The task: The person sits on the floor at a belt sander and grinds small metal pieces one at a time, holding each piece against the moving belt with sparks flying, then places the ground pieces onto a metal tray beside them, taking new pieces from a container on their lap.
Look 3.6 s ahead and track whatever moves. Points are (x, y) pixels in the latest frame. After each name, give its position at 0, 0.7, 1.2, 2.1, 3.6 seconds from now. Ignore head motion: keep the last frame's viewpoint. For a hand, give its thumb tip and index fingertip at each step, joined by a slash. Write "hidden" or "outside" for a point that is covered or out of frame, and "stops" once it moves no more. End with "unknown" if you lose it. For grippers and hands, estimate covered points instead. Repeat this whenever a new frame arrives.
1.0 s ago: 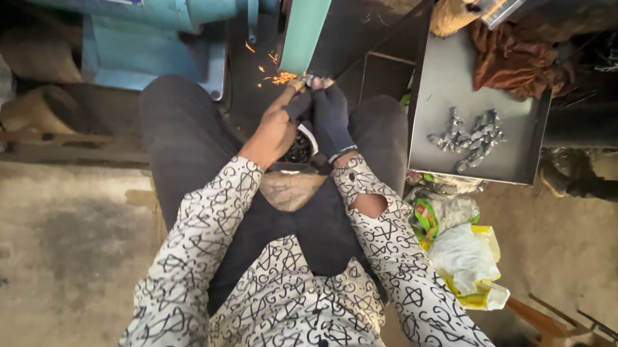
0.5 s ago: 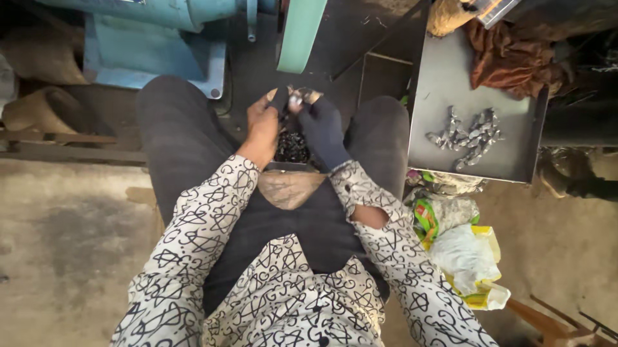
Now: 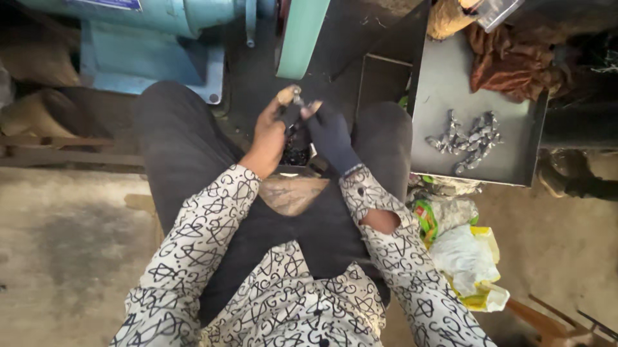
small metal piece: hidden hidden hidden (294, 91) (309, 95)
left hand: (295, 115)/(297, 90) (284, 137)/(296, 101) (289, 135)/(301, 104) (286, 98)/(293, 90) (293, 100)/(302, 89)
right hand: (306, 109)/(303, 105) (364, 107)/(366, 95) (344, 104)/(354, 88) (299, 105)/(293, 108) (318, 97)/(312, 102)

